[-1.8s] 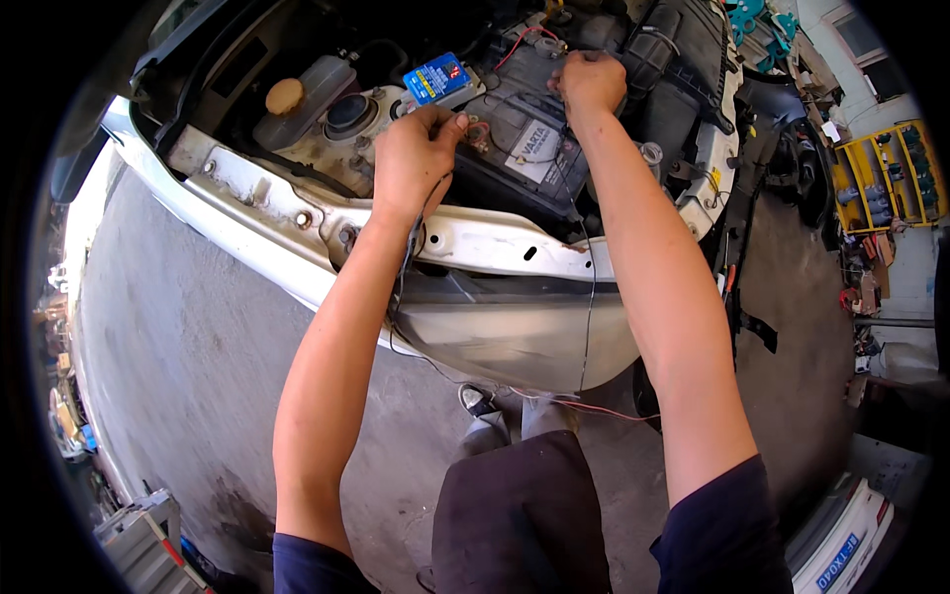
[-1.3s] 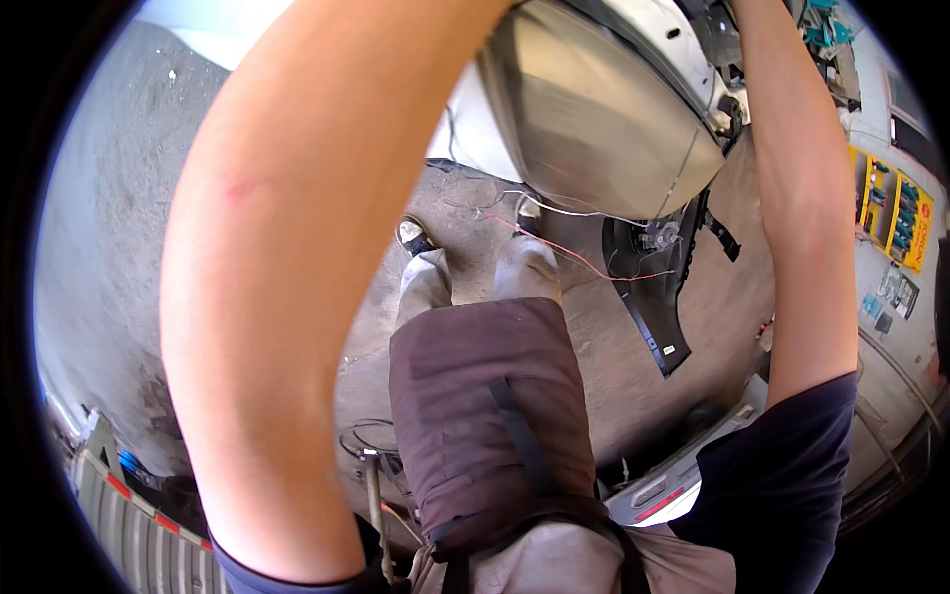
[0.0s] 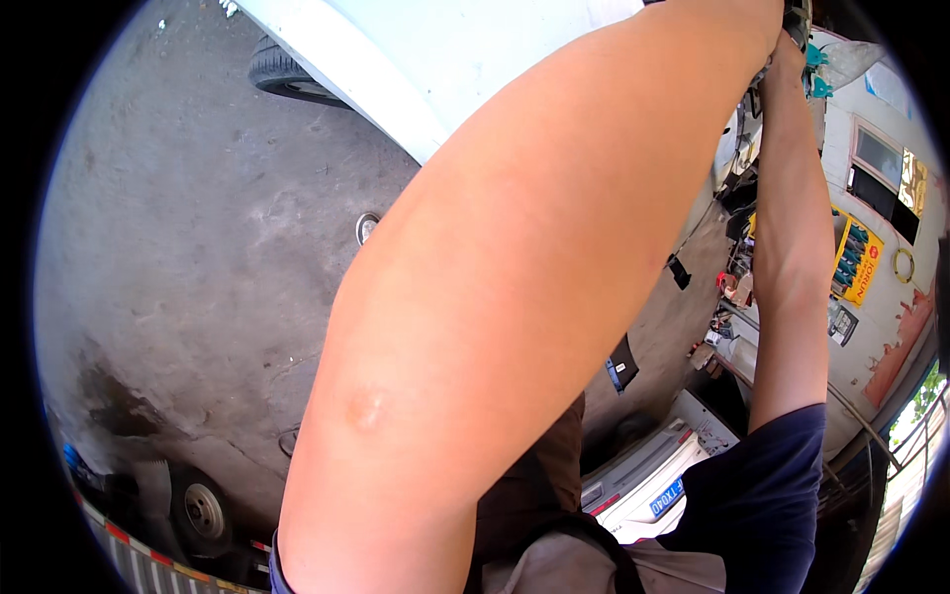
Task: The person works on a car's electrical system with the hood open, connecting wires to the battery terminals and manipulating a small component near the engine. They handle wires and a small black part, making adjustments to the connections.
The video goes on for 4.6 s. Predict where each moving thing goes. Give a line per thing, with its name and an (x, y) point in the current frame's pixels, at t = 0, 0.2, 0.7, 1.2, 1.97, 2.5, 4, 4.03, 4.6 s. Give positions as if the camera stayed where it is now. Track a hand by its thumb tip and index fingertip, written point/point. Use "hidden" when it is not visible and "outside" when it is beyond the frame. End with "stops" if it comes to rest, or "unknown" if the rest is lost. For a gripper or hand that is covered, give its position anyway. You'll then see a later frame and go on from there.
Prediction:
red and black test wires: (599, 301) (599, 300) (597, 300) (583, 282) (670, 227) (673, 218) (674, 224) (674, 225) (665, 227)
left hand: outside (759, 1)/(755, 4) outside (735, 4)/outside (729, 6)/outside (727, 11)/outside (726, 9)/outside (727, 9)/outside outside

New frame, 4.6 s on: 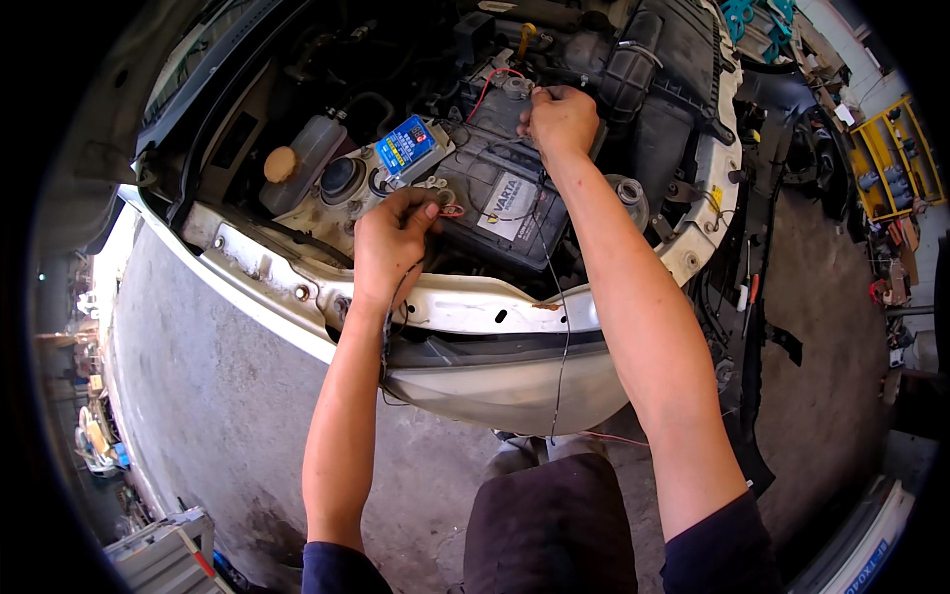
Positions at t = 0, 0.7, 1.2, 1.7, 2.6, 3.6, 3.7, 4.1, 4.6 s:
left hand: (432, 205)/(434, 201) (447, 220)/(446, 209) (442, 220)/(441, 226) (439, 213)/(434, 226) (420, 211)/(428, 221) (433, 204)/(436, 215) stops

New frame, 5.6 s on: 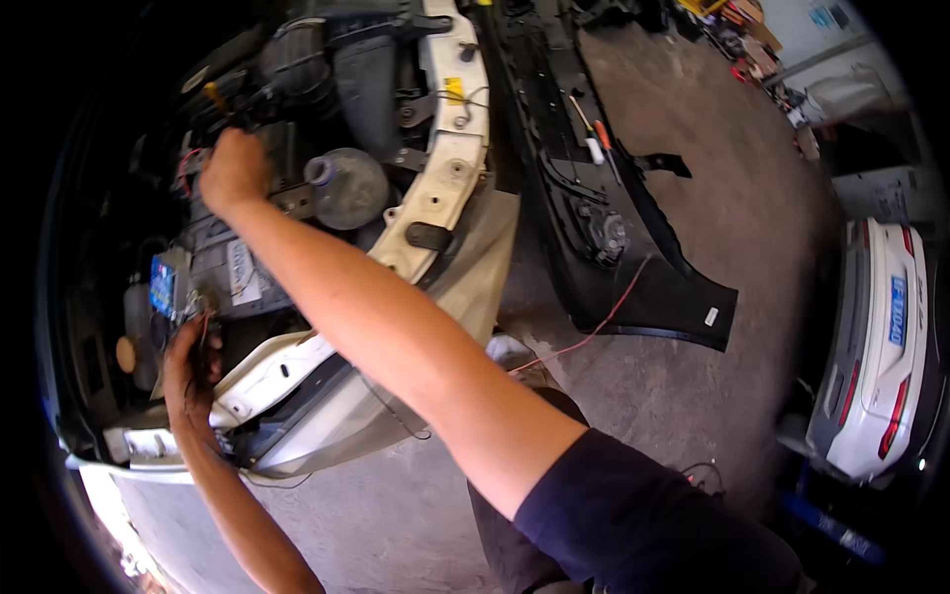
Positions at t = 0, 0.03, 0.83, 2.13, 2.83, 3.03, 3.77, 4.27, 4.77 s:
red and black test wires: (427, 434) (423, 436) (425, 440) (417, 458) (618, 297) (617, 295) (612, 292) (617, 297) (619, 299)
small bulb with black socket: hidden hidden hidden hidden (619, 259) (620, 260) (624, 282) (626, 262) (627, 268)
left hand: (194, 310)/(210, 313) (187, 312)/(203, 315) (190, 302)/(206, 301) (180, 319)/(188, 325) (601, 326)/(584, 345) (605, 323)/(593, 340) (578, 309)/(571, 324) (586, 306)/(578, 321) (588, 312)/(582, 325)
right hand: (224, 150)/(232, 152) (217, 154)/(224, 154) (229, 142)/(237, 134) (274, 235)/(275, 243) (611, 253)/(617, 271) (612, 251)/(616, 271) (625, 274)/(626, 289) (615, 254)/(630, 269) (624, 262)/(623, 272)

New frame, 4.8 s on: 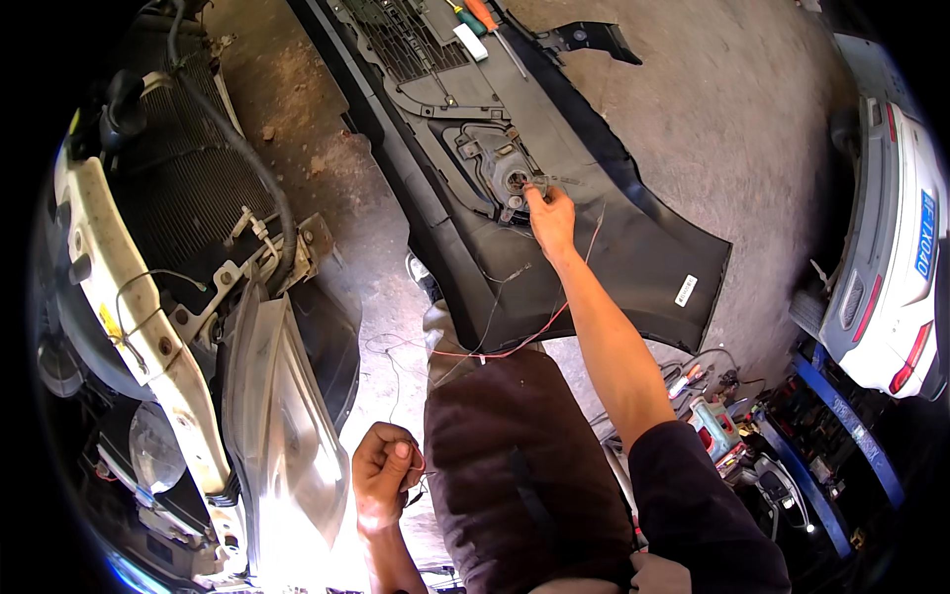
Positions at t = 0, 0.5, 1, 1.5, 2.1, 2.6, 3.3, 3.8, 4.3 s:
small bulb with black socket: (537, 189) (538, 187) (542, 180) (550, 215) (561, 201) (560, 199) (541, 191) (551, 197) (560, 199)
right hand: (527, 186)/(534, 193) (528, 187)/(531, 203) (552, 163)/(534, 187) (554, 199)/(545, 224) (549, 192)/(552, 211) (560, 215)/(563, 228) (538, 199)/(547, 185) (548, 197)/(551, 191) (552, 199)/(559, 192)

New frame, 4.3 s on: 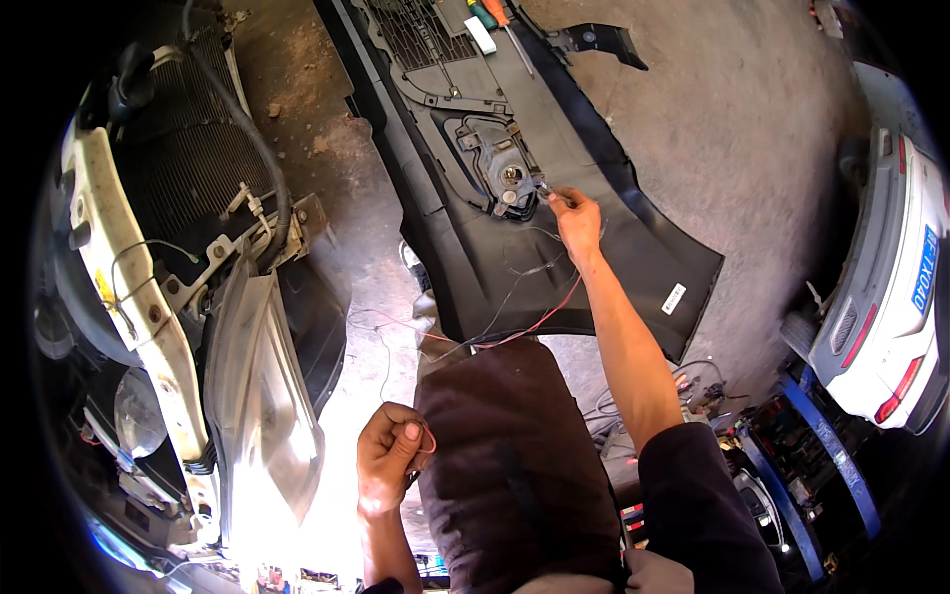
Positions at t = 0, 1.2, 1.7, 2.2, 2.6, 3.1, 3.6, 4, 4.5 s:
red and black test wires: (469, 345) outside outside outside outside outside outside outside (268, 568)
small bulb with black socket: (557, 198) (286, 593) outside outside outside outside outside outside (115, 500)
left hand: (411, 424)/(417, 427) outside outside outside outside outside outside outside (166, 525)/(169, 510)
right hand: (549, 197)/(556, 191) outside/(261, 585) outside outside outside outside outside outside (124, 529)/(121, 515)

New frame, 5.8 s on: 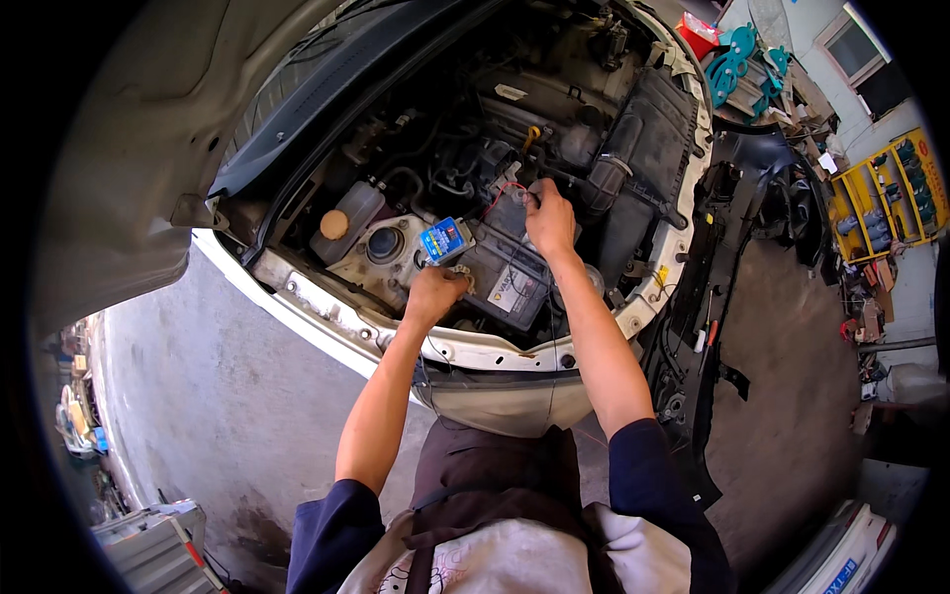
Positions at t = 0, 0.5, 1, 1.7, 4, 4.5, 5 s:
red and black test wires: (534, 394) (538, 386) (509, 402) (608, 438) (433, 370) (440, 373) (446, 371)

